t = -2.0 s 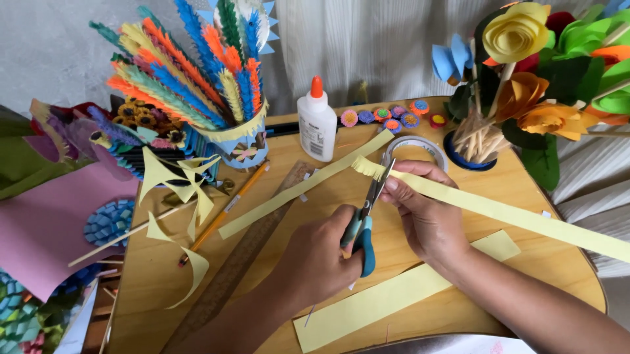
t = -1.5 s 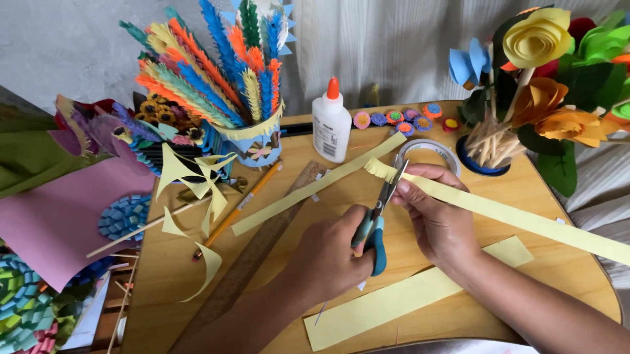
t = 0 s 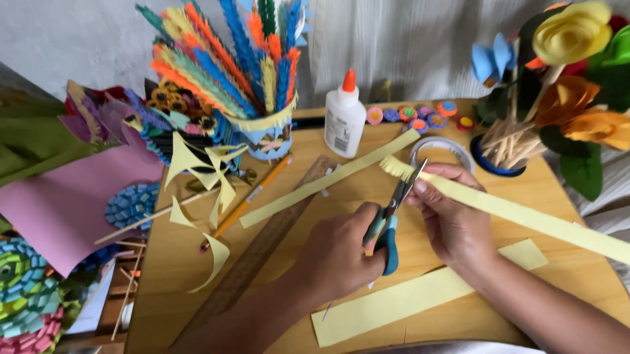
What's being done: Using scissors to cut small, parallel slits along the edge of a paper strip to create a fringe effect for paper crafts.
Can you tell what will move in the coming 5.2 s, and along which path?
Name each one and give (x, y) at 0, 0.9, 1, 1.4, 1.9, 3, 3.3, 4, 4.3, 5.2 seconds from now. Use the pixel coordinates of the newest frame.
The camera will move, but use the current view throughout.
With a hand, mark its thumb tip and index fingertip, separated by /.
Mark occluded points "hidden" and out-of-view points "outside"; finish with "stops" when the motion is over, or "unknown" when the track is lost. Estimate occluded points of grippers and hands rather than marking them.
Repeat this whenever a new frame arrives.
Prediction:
teal-handled scissors: (388, 214) (390, 212) (390, 211) (389, 211) (385, 207) (388, 201) (388, 201) (380, 199) (381, 208) (394, 211)
long yellow paper strip with fringed end: (509, 210) (516, 211) (520, 212) (527, 212) (524, 205) (528, 209) (531, 208) (527, 208) (534, 211) (532, 214)
left hand: (380, 248)/(374, 237) (382, 249)/(379, 236) (383, 249)/(382, 236) (383, 248)/(379, 237) (382, 239)/(362, 217) (388, 245)/(364, 220) (382, 235)/(371, 186) (374, 235)/(365, 192) (370, 241)/(371, 217) (394, 248)/(391, 232)

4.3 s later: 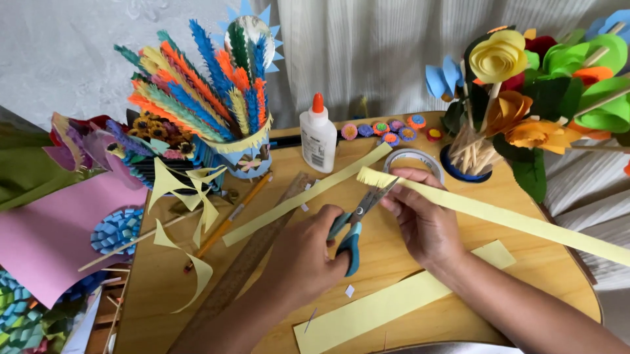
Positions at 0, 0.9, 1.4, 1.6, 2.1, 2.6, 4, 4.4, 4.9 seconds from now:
left hand: (345, 250)/(346, 227) (366, 256)/(364, 241) (365, 254)/(358, 244) (369, 255)/(359, 242) (361, 255)/(359, 236) (355, 254)/(350, 238) unknown
right hand: (396, 186)/(396, 173) (390, 189)/(395, 180) (387, 190)/(391, 181) (386, 192)/(390, 180) (384, 191)/(387, 181) (385, 189)/(390, 179) (382, 185)/(385, 173) stops

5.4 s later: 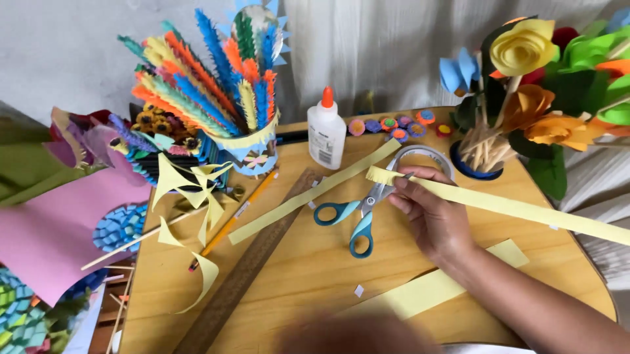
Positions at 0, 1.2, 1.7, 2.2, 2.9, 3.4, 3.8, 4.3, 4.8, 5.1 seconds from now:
teal-handled scissors: (364, 208) (360, 212) (366, 224) (385, 219) stops
long yellow paper strip with fringed end: (499, 204) (506, 213) (505, 211) (520, 214) (516, 210) stops
left hand: (377, 329)/(366, 311) (351, 245)/(338, 197) (355, 261)/(353, 245) (381, 256)/(375, 249) (387, 254)/(379, 249) (382, 254)/(376, 250) (376, 255)/(375, 249) (373, 255)/(372, 251) stops
right hand: (402, 181)/(404, 169) (408, 187)/(404, 176) (407, 187)/(412, 181) (411, 183)/(415, 175) (405, 184)/(409, 175) stops

